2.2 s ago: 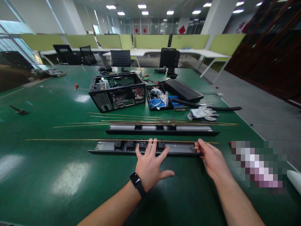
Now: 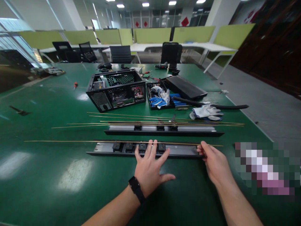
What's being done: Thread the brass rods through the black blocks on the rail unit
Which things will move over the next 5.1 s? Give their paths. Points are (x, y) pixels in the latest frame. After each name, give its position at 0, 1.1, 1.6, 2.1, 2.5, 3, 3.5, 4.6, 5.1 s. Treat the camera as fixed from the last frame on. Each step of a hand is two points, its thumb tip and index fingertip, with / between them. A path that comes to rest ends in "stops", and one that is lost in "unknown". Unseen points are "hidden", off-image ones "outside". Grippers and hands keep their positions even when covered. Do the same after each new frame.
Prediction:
long brass rod: (123, 142) (120, 141) (134, 140) (131, 140) (116, 141) (125, 142) (133, 142) (114, 142) (113, 142)
black block: (117, 147) (117, 147) (120, 147) (120, 146) (107, 146) (113, 146) (120, 147) (117, 147) (112, 147)
right hand: (200, 141)/(198, 146) (203, 141)/(200, 146) (217, 140)/(218, 145) (208, 137)/(209, 142) (193, 140)/(191, 145) (206, 140)/(206, 143) (219, 141)/(218, 144) (200, 140)/(199, 144) (199, 140)/(199, 143)

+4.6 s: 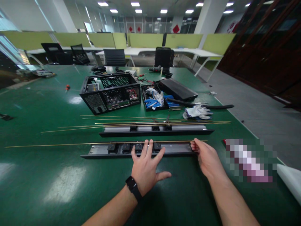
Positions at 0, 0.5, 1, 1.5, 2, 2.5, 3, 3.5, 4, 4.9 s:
long brass rod: (109, 143) (109, 143) (129, 142) (128, 142) (110, 143) (110, 143) (129, 142) (131, 142) (118, 143) (103, 143)
black block: (112, 148) (108, 148) (117, 148) (110, 148) (102, 149) (101, 149) (115, 148) (116, 148) (114, 148) (106, 148)
right hand: (193, 137)/(192, 141) (192, 137)/(192, 141) (210, 137)/(210, 140) (206, 137)/(207, 141) (189, 138)/(189, 142) (190, 137)/(189, 141) (208, 137)/(208, 140) (215, 139)/(214, 141) (198, 138)/(197, 140) (186, 139)/(185, 143)

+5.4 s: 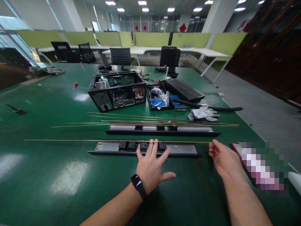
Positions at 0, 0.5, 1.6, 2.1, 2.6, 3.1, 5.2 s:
long brass rod: (126, 141) hidden (108, 141) (106, 141) (114, 141) (131, 141) (133, 140)
black block: (123, 146) hidden (117, 146) (115, 146) (122, 145) (123, 146) (114, 145)

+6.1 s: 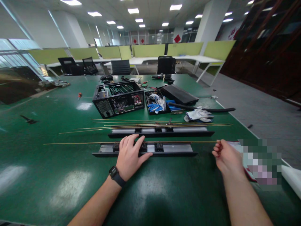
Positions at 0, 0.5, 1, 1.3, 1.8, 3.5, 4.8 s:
long brass rod: (133, 142) (134, 143) (133, 142) (131, 142) (123, 142) hidden (112, 142)
left hand: (150, 152)/(144, 137) (140, 149)/(137, 141) (137, 149)/(136, 139) (141, 149)/(141, 139) stops

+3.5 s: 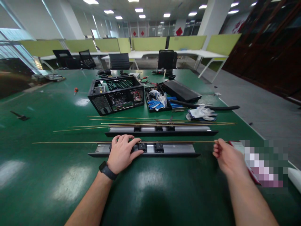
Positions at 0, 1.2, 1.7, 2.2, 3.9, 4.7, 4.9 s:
long brass rod: hidden (109, 142) (119, 142) (128, 141) (136, 142) (104, 143) (103, 143)

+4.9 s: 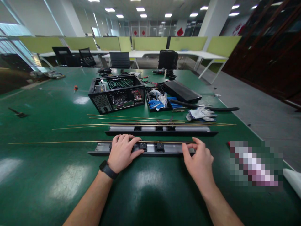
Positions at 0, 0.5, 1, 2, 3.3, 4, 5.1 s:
long brass rod: (103, 142) (103, 142) (119, 142) (130, 141) (108, 142) (138, 142) (117, 142)
right hand: (184, 144)/(190, 139) (165, 152)/(167, 141) (187, 146)/(187, 141) (198, 143)/(199, 140) (168, 150)/(167, 141) (210, 143)/(209, 142) (176, 147)/(176, 142)

